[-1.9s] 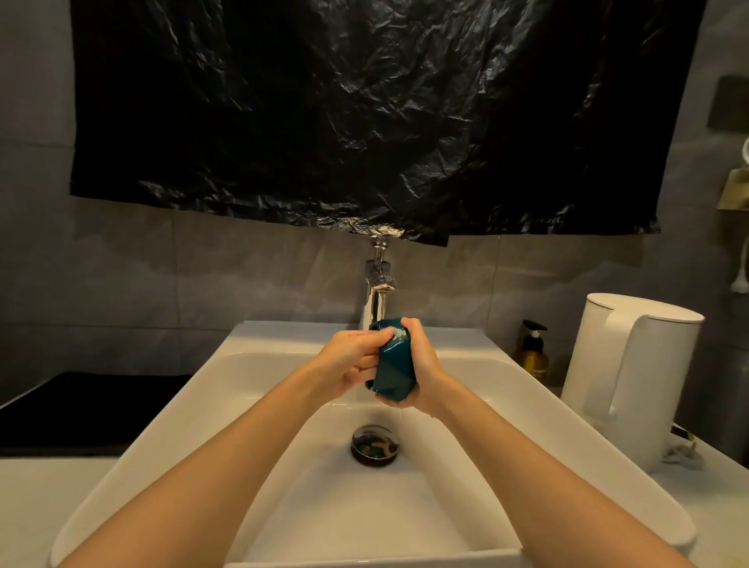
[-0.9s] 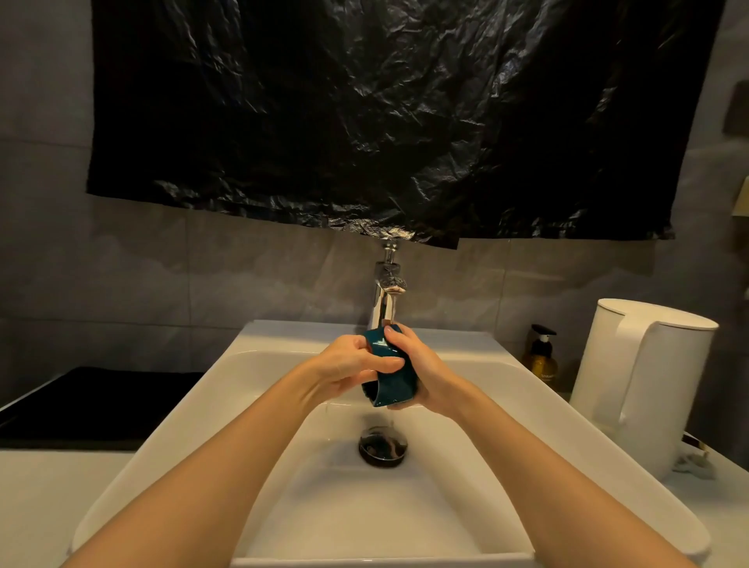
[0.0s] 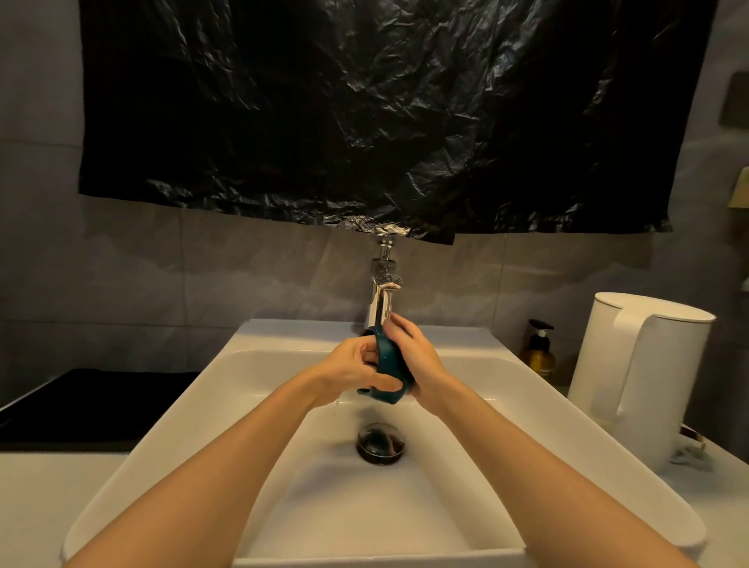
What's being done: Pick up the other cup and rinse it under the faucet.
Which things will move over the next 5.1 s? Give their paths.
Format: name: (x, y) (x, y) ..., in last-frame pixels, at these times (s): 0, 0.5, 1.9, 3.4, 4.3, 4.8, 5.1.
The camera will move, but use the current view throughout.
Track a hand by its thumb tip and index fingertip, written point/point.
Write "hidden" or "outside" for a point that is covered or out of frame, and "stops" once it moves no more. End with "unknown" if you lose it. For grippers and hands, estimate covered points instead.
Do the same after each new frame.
teal faceted ceramic cup: (387, 365) (393, 361) (402, 354) (375, 352) (382, 362) (372, 362) (370, 366)
left hand: (399, 388)/(403, 357) (415, 366)/(409, 348) (404, 333)/(409, 331) (349, 305)/(367, 332) (371, 313)/(384, 332) (368, 317)/(373, 332) (369, 318)/(370, 334)
right hand: (384, 322)/(384, 317) (393, 319)/(377, 349) (403, 319)/(388, 343) (371, 324)/(368, 311) (377, 312)/(375, 330) (374, 320)/(372, 332) (361, 329)/(372, 333)

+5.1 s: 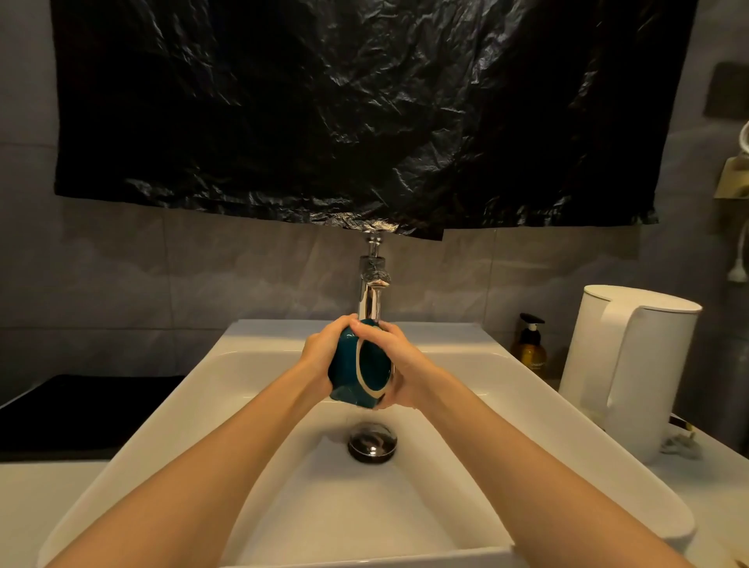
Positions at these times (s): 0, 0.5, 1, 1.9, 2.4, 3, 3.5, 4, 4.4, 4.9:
teal faceted ceramic cup: (359, 364) (357, 365) (363, 364) (366, 366) (348, 348) (344, 345) (356, 347) (378, 344) (381, 346) (359, 354)
left hand: (358, 316)/(359, 332) (361, 317)/(361, 339) (362, 319)/(367, 341) (377, 336)/(373, 337) (347, 315)/(356, 330) (344, 317)/(348, 335) (354, 320)/(359, 336) (397, 328)/(370, 317) (361, 312)/(382, 320) (344, 296)/(359, 312)
right hand: (349, 327)/(361, 331) (372, 330)/(365, 344) (365, 321)/(353, 352) (367, 325)/(360, 358) (370, 325)/(356, 323) (362, 323)/(349, 319) (378, 315)/(362, 325) (400, 324)/(385, 335) (401, 322)/(385, 327) (378, 341)/(369, 345)

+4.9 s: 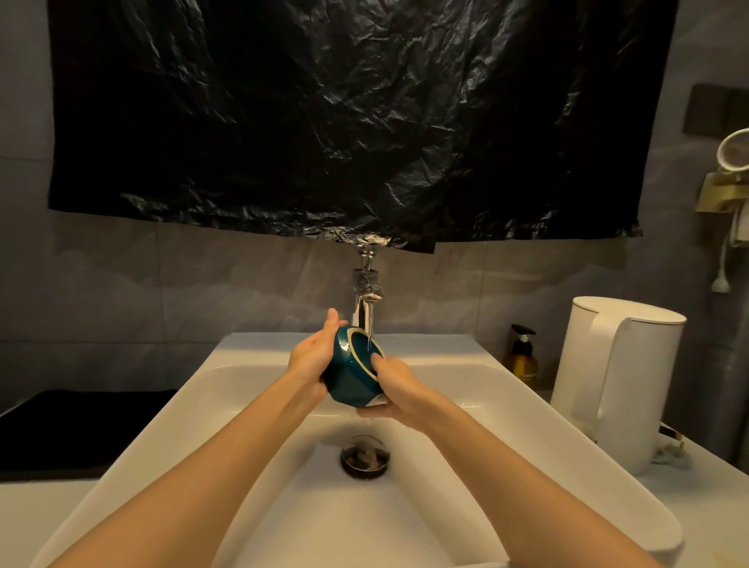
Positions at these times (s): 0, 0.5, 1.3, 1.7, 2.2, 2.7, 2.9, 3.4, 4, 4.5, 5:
teal faceted ceramic cup: (352, 367) (346, 367) (345, 369) (359, 369) (365, 375) (374, 372) (384, 374) (398, 387) (340, 352) (46, 417) outside
left hand: (337, 309)/(352, 324) (332, 309)/(348, 322) (327, 312)/(343, 324) (342, 310)/(359, 324) (352, 318)/(366, 332) (371, 324)/(378, 336) (371, 327)/(388, 341) (378, 352)/(372, 373) (305, 310)/(328, 369) (51, 365)/(55, 408) outside
right hand: (371, 354)/(362, 358) (351, 353)/(343, 346) (358, 359)/(355, 353) (416, 299)/(409, 276) (377, 268)/(361, 245) (387, 333)/(373, 355) (388, 330)/(373, 355) (388, 343)/(393, 360) (313, 398)/(348, 342) (45, 484)/(66, 392) outside

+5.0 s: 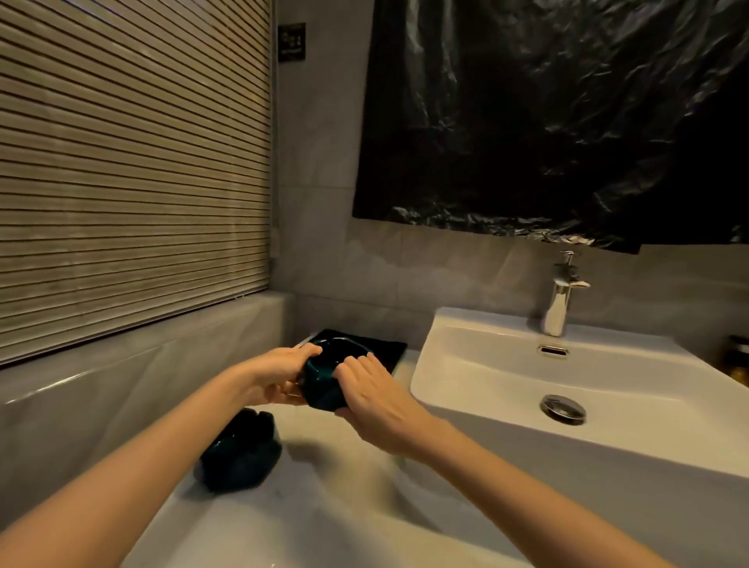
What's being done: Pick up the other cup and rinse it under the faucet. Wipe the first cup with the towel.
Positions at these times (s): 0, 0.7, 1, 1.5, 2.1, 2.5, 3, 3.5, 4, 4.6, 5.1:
teal faceted ceramic cup: (335, 374) (329, 415) stops
teal faceted ceramic cup: (239, 452) (239, 452) (239, 452) (240, 452) (251, 421) (353, 336) (525, 341) (603, 361) (604, 363) (645, 358) (667, 389)
left hand: (321, 351)/(325, 366) (316, 391)/(316, 385) (316, 393)/(316, 387) (239, 406)/(246, 389) (230, 410)/(237, 401) (343, 327)/(342, 314) (540, 340)/(542, 291) (599, 390)/(656, 331) (591, 394)/(643, 337) (656, 361)/(630, 317) (691, 391)/(662, 348)
right hand: (334, 403)/(338, 381) (323, 440)/(322, 415) (321, 440)/(319, 414) (257, 473)/(250, 434) (263, 451)/(260, 426) (379, 364)/(368, 344) (567, 345)/(557, 344) (637, 369)/(642, 337) (636, 368)/(649, 330) outside outside

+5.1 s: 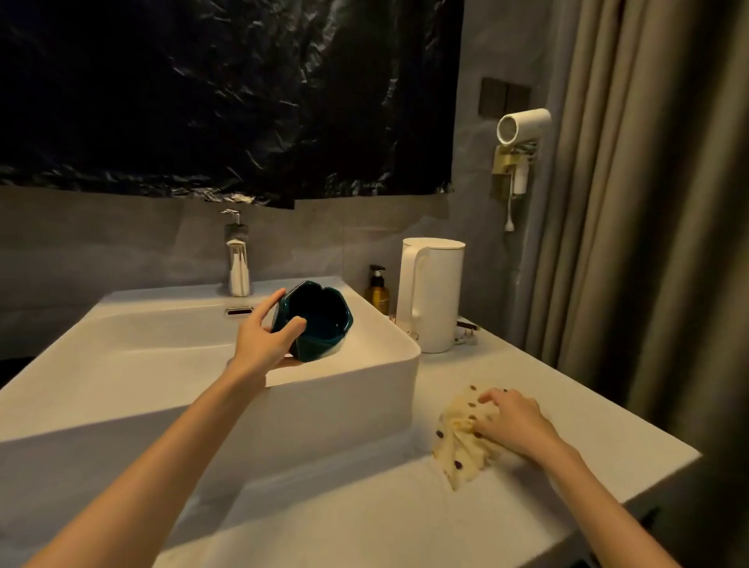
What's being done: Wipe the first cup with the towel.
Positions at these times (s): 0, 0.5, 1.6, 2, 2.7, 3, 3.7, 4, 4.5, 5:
teal faceted ceramic cup: (312, 321) (305, 320) (207, 314) (202, 308) (199, 311) (204, 310) (205, 313) (202, 311) stops
cream spotted towel: (469, 436) (445, 335) (210, 272) (211, 276) (196, 290) (201, 279) (202, 280) (203, 277) (198, 286) (211, 301)
left hand: (305, 320)/(289, 290) (296, 318)/(281, 295) (202, 307)/(202, 280) (195, 307)/(185, 275) (195, 306)/(191, 278) (199, 303)/(197, 279) (197, 305)/(197, 280) (195, 305)/(193, 279) (189, 305)/(179, 275) (192, 308)/(180, 276)
right hand: (471, 421)/(476, 402) (469, 287)/(460, 287) (221, 308)/(190, 301) (227, 309)/(235, 319) (208, 321)/(184, 321) (216, 320)/(198, 312) (214, 317)/(187, 306) (216, 311)/(190, 293) (215, 317)/(192, 312) (224, 316)/(231, 327)

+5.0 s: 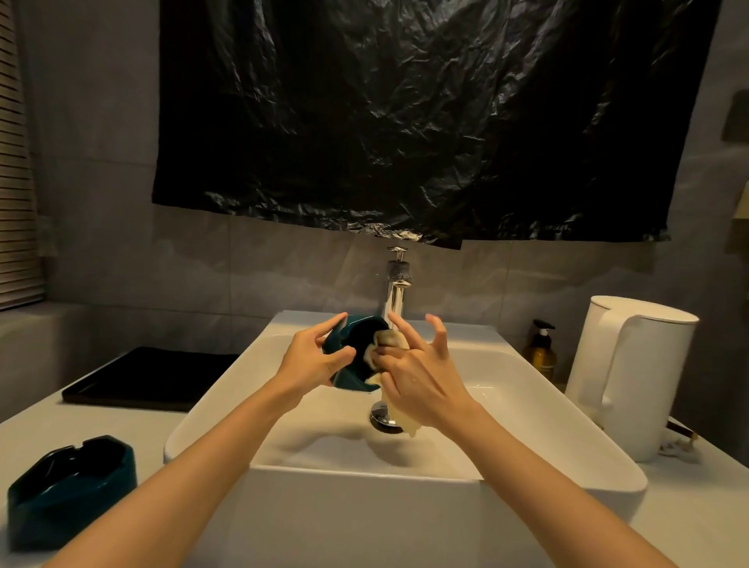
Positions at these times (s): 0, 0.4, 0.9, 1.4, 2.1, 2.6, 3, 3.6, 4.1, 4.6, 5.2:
teal faceted ceramic cup: (357, 353) (362, 352) (363, 357) (363, 352) (360, 347) (350, 328) (353, 335) (365, 350) (365, 356) (369, 362) (373, 370)
cream spotted towel: (390, 361) (378, 407) (393, 368) (384, 337) (390, 375) (427, 336) (387, 347) (394, 392) (400, 390) (408, 374) (408, 370)
left hand: (354, 349)/(346, 312) (357, 349)/(351, 312) (358, 354)/(356, 317) (358, 344)/(359, 315) (352, 346)/(342, 308) (337, 329)/(319, 296) (349, 336)/(331, 297) (359, 352)/(349, 302) (361, 356)/(352, 309) (362, 356)/(359, 318) (367, 345)/(367, 321)
right hand: (384, 365)/(386, 375) (375, 365)/(347, 373) (388, 371)/(399, 386) (380, 356)/(366, 342) (394, 381)/(373, 352) (421, 336)/(412, 310) (377, 335)/(384, 331) (384, 358)/(387, 352) (380, 368)/(379, 353) (393, 352)/(383, 333) (396, 345)/(388, 341)

